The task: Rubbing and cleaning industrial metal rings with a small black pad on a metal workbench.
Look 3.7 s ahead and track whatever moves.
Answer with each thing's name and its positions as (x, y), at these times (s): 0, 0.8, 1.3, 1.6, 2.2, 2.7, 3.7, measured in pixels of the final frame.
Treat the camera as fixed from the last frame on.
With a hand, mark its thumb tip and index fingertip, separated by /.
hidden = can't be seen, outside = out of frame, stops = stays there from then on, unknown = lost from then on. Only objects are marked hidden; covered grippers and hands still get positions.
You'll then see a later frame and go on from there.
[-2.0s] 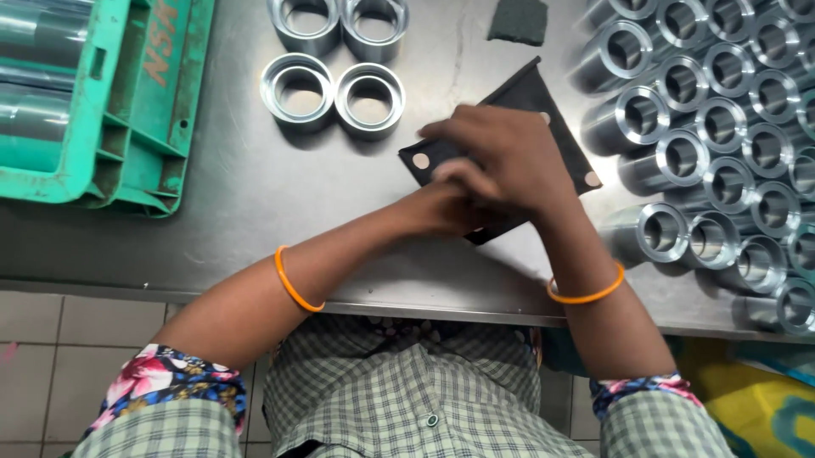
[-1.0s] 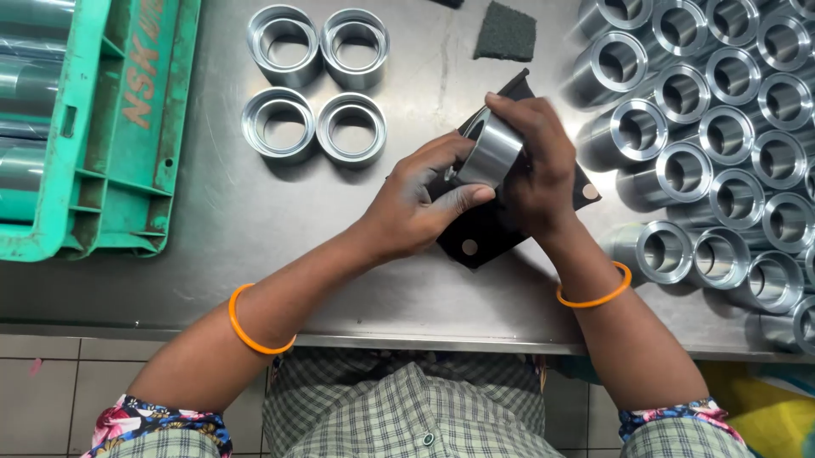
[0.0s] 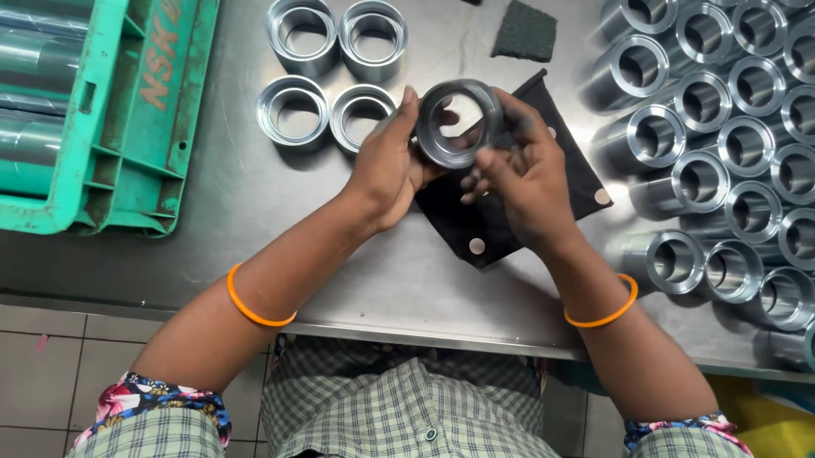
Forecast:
shiny steel ring: (457, 123) (371, 63) (306, 8) (290, 17) stops
shiny steel ring: (649, 137) (649, 137) (618, 84) (548, 127) (507, 163) (507, 164) (430, 155)
left hand: (402, 90)/(449, 107) (416, 82)/outside (345, 49)/(331, 11) (450, 102)/(431, 61) (504, 215)/(502, 174) (504, 220)/(503, 178) (379, 99)/(467, 120)
right hand: (479, 153)/(489, 98) (499, 129)/(504, 119) (596, 108)/(578, 79) (553, 145)/(563, 98) (499, 158)/(500, 112) (486, 168)/(484, 126) (459, 206)/(460, 176)

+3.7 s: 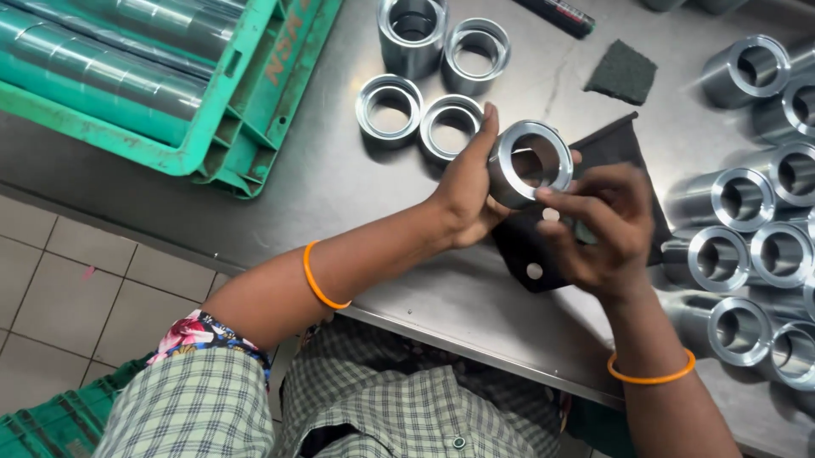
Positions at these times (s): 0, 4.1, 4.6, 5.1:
green crate with plastic liner: hidden (73, 254) outside outside
left hand: (486, 105)/(562, 140) (110, 294)/(75, 285) unknown

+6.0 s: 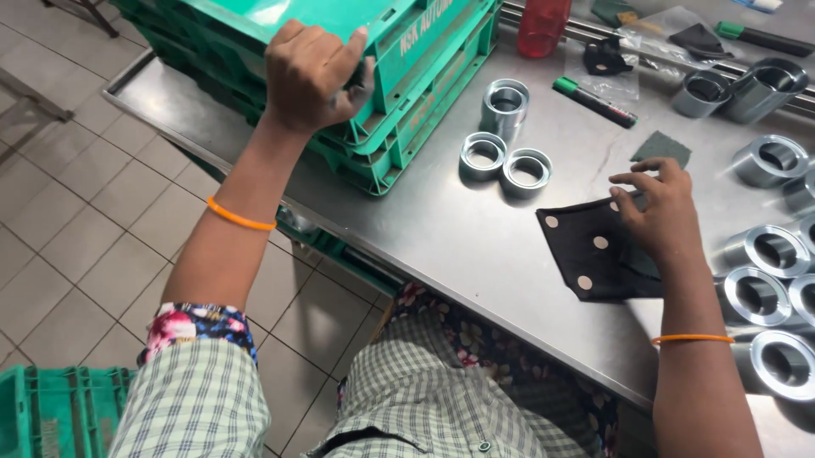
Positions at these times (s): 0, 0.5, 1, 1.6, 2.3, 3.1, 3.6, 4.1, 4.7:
green crate with plastic liner: (325, 25) (323, 26) (334, 33) (298, 16) (298, 16) (298, 16) (341, 74) (334, 71) (334, 89)
left hand: (354, 53)/(356, 33) (363, 5)/(365, 1) (380, 65)/(382, 30) (302, 148)/(266, 163) (303, 142)/(272, 132) (326, 102)/(278, 57) (333, 58)/(337, 60) (392, 115)/(398, 96) (496, 173)/(502, 137)
right hand: (615, 192)/(613, 180) (614, 197)/(613, 185) (614, 206)/(611, 192) (505, 76)/(511, 48) outside (621, 115)/(614, 108) (663, 203)/(659, 199) (738, 237)/(762, 220) (710, 236)/(728, 224)

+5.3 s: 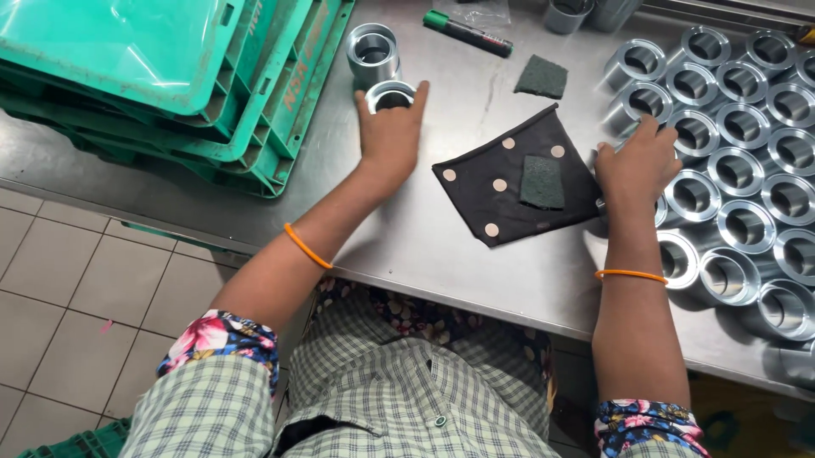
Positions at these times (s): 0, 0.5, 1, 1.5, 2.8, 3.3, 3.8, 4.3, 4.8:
shiny steel ring: (391, 100) (331, 67) stops
shiny steel ring: hidden (641, 148) (525, 129) (506, 142) (494, 124) (497, 136) (491, 158) (490, 166) (470, 165)
black polka-dot cloth: (512, 179) (512, 179) (512, 179) (512, 179) (512, 179) (477, 163) (473, 174) (491, 174) (469, 198)
left hand: (403, 128)/(424, 79) (394, 114)/(411, 72) (491, 208)/(482, 124) (495, 192)/(498, 164) (496, 176)/(500, 148) (498, 199)/(496, 168) (495, 208)/(494, 179) (488, 214)/(501, 172) (459, 209)/(483, 180)
right hand: (602, 148)/(646, 119) (608, 158)/(617, 122) (537, 150)/(533, 105) (497, 156)/(492, 128) (521, 139)/(510, 116) (507, 156)/(517, 134) (510, 135)/(517, 143) (537, 136)/(552, 138) (533, 215)/(536, 213)

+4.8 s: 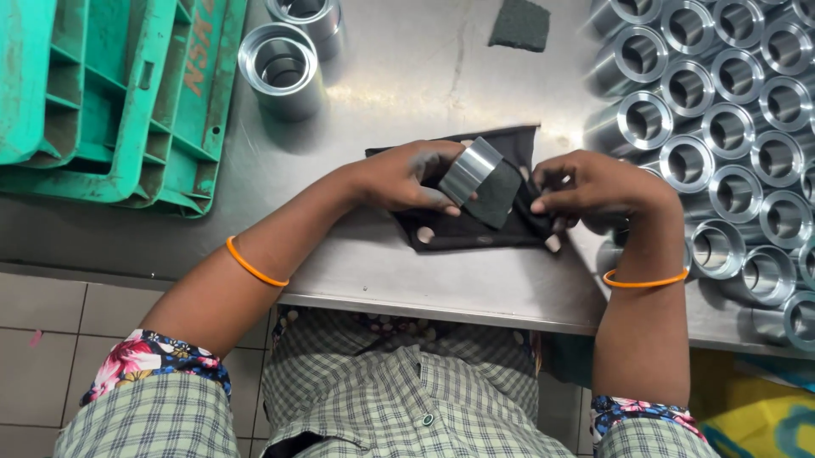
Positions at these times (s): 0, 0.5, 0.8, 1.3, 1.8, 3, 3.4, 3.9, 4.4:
shiny steel ring: (470, 172) (502, 170) (501, 155) (502, 152) (454, 125) (385, 47) stops
shiny steel ring: (634, 122) (634, 122) (634, 122) (634, 122) (634, 122) (601, 97) (508, 144) (508, 148) (506, 161)
black polka-dot cloth: (465, 193) (473, 171) stops
left hand: (456, 215)/(482, 177) (483, 221)/(489, 186) (497, 211)/(499, 176) (495, 206)/(494, 166) (406, 90)/(452, 105) (456, 102)/(450, 50) (500, 180)/(503, 157) (499, 212)/(498, 169) (503, 220)/(498, 158)
right hand: (535, 209)/(537, 203) (511, 160)/(484, 136) (496, 151)/(502, 108) (497, 165)/(482, 134) (460, 167)/(481, 100) (587, 110)/(586, 71) (512, 138)/(503, 104) (493, 153)/(499, 112) (503, 167)/(482, 147)

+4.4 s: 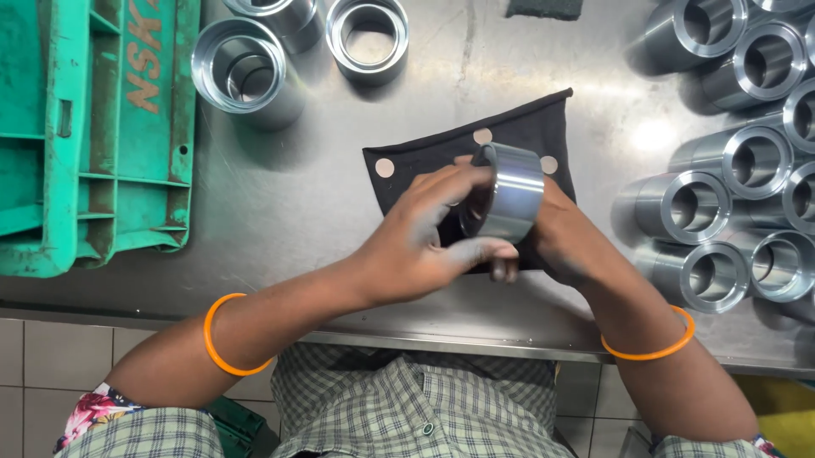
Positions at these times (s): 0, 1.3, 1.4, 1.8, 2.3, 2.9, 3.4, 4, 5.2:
shiny steel ring: (506, 192) (501, 210) (498, 215) (495, 214) (500, 212) (507, 211) (504, 211) (499, 146) (502, 214)
small dark scouring pad: hidden (498, 170) (495, 171) (480, 176) (489, 175) (498, 175) (505, 154) (562, 132) (557, 133)
left hand: (503, 256)/(499, 179) (509, 249)/(501, 222) (498, 243)/(498, 223) (499, 245)/(502, 208) (503, 246)/(520, 192) (505, 245)/(505, 210) (500, 249)/(510, 204) (496, 212)/(507, 151) (503, 252)/(496, 232)
right hand: (507, 183)/(483, 156) (494, 153)/(454, 127) (450, 178)/(420, 143) (445, 166)/(434, 114) (413, 189)/(402, 128) (486, 145)/(456, 114) (491, 121)/(468, 115) (495, 151)/(478, 129) (519, 87)/(571, 47)

